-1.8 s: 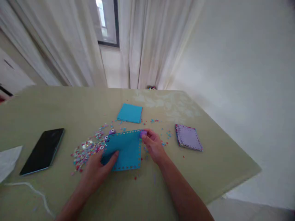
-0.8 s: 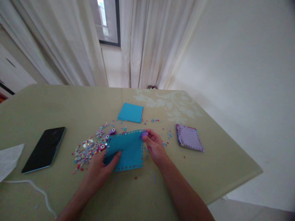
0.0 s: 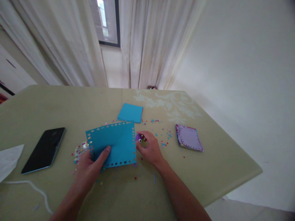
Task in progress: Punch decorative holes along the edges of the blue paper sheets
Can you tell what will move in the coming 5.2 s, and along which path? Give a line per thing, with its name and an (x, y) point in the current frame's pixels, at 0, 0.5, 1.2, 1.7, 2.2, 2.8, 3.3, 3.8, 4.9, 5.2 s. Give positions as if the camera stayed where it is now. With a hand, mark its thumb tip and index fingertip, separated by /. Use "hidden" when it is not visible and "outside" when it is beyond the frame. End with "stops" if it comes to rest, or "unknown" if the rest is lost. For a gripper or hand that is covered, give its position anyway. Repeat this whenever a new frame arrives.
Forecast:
blue paper sheet with punched border: (112, 145) (121, 150) (123, 152) (123, 152) (122, 150) (122, 151) (123, 153) hidden (124, 152) (124, 153)
purple craft punch: (140, 138) (147, 133) (143, 134) stops
left hand: (111, 147)/(110, 148) (117, 151)/(111, 161) (118, 153)/(111, 164) (119, 153)/(110, 166) (118, 152)/(110, 164) (118, 153)/(111, 164) (119, 153)/(113, 163) unknown
right hand: (137, 142)/(135, 133) (146, 135)/(147, 130) (141, 138)/(141, 132) (143, 136)/(142, 131) (145, 135)/(143, 129) (144, 137)/(143, 130) (144, 135)/(143, 129) (142, 137)/(141, 130) (143, 134)/(142, 130) (144, 133)/(141, 129)

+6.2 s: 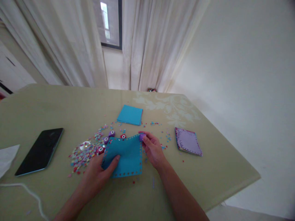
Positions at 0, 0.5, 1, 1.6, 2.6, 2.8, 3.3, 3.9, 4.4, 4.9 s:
blue paper sheet with punched border: (123, 157) (123, 157) (124, 157) (123, 157) (111, 146) (91, 136) (85, 136) (88, 138) (98, 139) (107, 145)
purple craft punch: (142, 138) (143, 138) (144, 138) (144, 138) (139, 139) (135, 143) (136, 142) (135, 144) (149, 133) (151, 132)
left hand: (120, 156)/(114, 167) (120, 157)/(113, 167) (120, 157)/(113, 168) (121, 156)/(114, 168) (109, 147)/(104, 155) (94, 142)/(91, 149) (87, 140)/(87, 140) (91, 141)/(90, 141) (96, 142)/(96, 147) (101, 146)/(100, 153)
right hand: (143, 137)/(140, 132) (141, 138)/(140, 135) (142, 137)/(141, 134) (142, 138)/(141, 135) (137, 142)/(136, 135) (134, 146)/(131, 140) (135, 144)/(134, 138) (134, 146)/(134, 141) (148, 134)/(147, 131) (149, 132)/(148, 127)

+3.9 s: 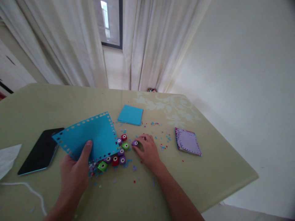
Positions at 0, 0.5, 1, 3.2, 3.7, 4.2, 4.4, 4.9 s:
blue paper sheet with punched border: (89, 138) (99, 139) (109, 145) (189, 138) (193, 136) (201, 139) (198, 142) (210, 160)
purple craft punch: (135, 144) (149, 133) stops
stack of punched papers with lilac top sheet: (188, 141) (188, 141) (188, 141) hidden hidden hidden (177, 153) (177, 168)
left hand: (92, 141)/(91, 141) (97, 142)/(97, 147) (102, 146)/(102, 153) unknown
right hand: (134, 146)/(134, 140) (148, 134)/(148, 131) (149, 132)/(148, 127) (200, 142)/(198, 142) (204, 142)/(202, 142) (214, 146)/(209, 148) (209, 147)/(206, 151) (216, 173)/(220, 177)

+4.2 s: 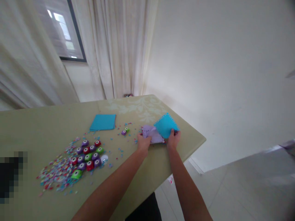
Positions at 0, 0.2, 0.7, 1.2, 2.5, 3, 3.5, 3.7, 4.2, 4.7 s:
blue paper sheet with punched border: (166, 126) (163, 128) (171, 138) (160, 145) (146, 153) (146, 142) hidden hidden hidden hidden
stack of punched papers with lilac top sheet: hidden (148, 141) (141, 149) (142, 154) (144, 160) (144, 154) (163, 131) stops
right hand: (174, 128)/(173, 131) (170, 129)/(170, 133) (174, 146)/(178, 147) (155, 159)/(161, 154) (143, 163)/(144, 156) (146, 155)/(147, 151) (163, 129)/(166, 129) (165, 129)/(167, 125) (131, 130)/(132, 124) (107, 129)/(108, 123)

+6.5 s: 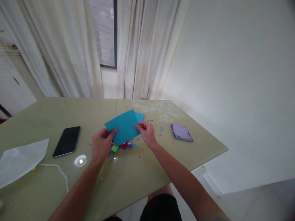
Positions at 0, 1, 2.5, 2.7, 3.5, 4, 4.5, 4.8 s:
plain blue paper sheet: (123, 127) (120, 122) (121, 127) (118, 126) (120, 126) stops
purple craft punch: (130, 144) (137, 130) (135, 134) stops
left hand: (117, 129)/(115, 128) (121, 132)/(118, 137) (128, 137)/(126, 142) (127, 137)/(125, 140) (129, 137)/(128, 140) stops
right hand: (135, 125)/(136, 126) (136, 132)/(136, 129) (133, 139)/(133, 135) (132, 141)/(131, 136) (133, 135)/(132, 139) stops

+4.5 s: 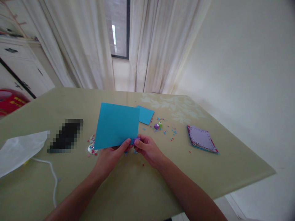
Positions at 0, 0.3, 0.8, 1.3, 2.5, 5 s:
plain blue paper sheet: (117, 125) (118, 126) (114, 126) (112, 126) (106, 124) (118, 131)
purple craft punch: (136, 141) (137, 141) (139, 138) (143, 134) (163, 130) (163, 130)
left hand: (130, 140)/(129, 144) (129, 140)/(129, 146) (128, 138)/(128, 145) (126, 139)/(128, 146) (122, 136)/(123, 143) (127, 142)/(129, 140)
right hand: (134, 141)/(134, 143) (133, 142)/(134, 144) (138, 136)/(136, 137) (138, 135)/(139, 129) (137, 142)/(135, 137) (134, 141)/(134, 139)

